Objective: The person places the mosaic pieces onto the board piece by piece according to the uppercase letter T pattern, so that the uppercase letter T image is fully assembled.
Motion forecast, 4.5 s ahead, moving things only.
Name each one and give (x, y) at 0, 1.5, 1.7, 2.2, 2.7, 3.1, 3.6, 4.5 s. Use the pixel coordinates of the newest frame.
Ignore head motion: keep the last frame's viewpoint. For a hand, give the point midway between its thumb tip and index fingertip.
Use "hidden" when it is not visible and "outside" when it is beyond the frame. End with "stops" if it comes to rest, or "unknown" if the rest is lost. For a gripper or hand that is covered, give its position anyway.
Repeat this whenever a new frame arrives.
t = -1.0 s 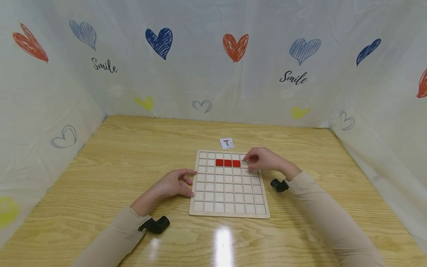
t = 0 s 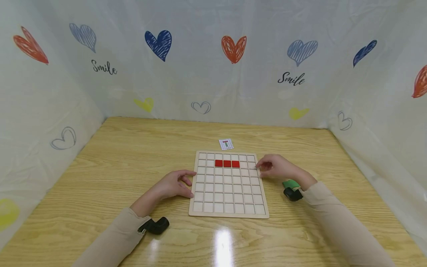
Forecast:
green square tile: (287, 185) (287, 185) (287, 185) (287, 185) (287, 185) (285, 184) (279, 181) (265, 176)
right hand: (257, 173) (278, 184) (281, 184) (285, 187) (284, 187) (282, 186) (276, 183) (261, 178)

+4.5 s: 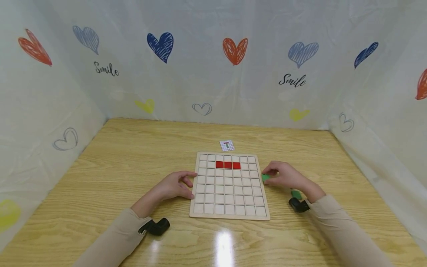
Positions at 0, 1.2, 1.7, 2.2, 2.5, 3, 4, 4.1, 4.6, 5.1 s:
green square tile: (266, 178) (247, 173) (241, 173) (235, 172) (232, 172) (228, 173) stops
right hand: (262, 180) (244, 176) (238, 176) (232, 174) (229, 175) (225, 175) (230, 175) (232, 175) (243, 175) (253, 176)

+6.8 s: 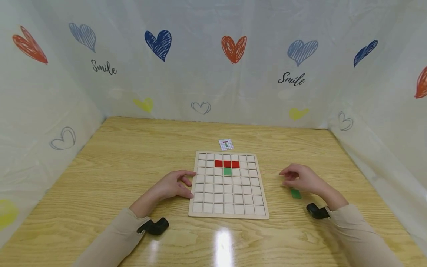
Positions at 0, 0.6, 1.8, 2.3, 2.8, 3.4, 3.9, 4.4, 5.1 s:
green square tile: hidden (292, 182) (286, 181) (278, 178) (270, 175) (259, 173) (249, 173) (241, 174) (231, 176)
right hand: (281, 181) (291, 183) (284, 183) (277, 180) (268, 178) (257, 176) (247, 176) (239, 178) (228, 179)

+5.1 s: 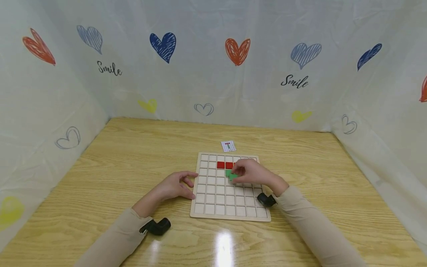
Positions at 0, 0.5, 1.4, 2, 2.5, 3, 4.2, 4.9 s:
right hand: (230, 181) (227, 183) (226, 184) (228, 182) (240, 179) (252, 180) (274, 186) (286, 192)

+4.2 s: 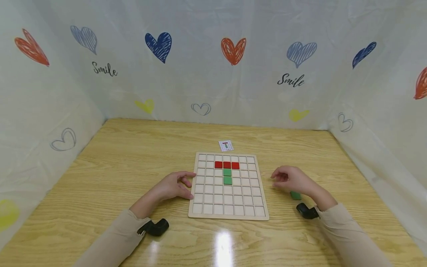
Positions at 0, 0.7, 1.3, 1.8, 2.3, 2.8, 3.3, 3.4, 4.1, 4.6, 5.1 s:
green square tile: (296, 196) (296, 196) (295, 194) (294, 195) (289, 193) (281, 189) (273, 184) (272, 184) (260, 181) (252, 180) (244, 180)
right hand: (272, 184) (284, 191) (293, 197) (294, 198) (288, 196) (280, 191) (272, 187) (270, 186) (258, 184) (250, 183) (242, 183)

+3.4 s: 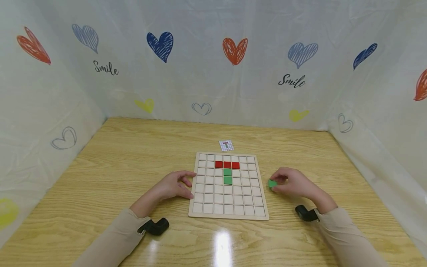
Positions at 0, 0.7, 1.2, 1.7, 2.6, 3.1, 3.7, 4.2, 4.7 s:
green square tile: (272, 184) (261, 181) (253, 180) (245, 179) (232, 182) (229, 187) stops
right hand: (271, 186) (258, 184) (250, 183) (242, 183) (229, 186) (225, 191) stops

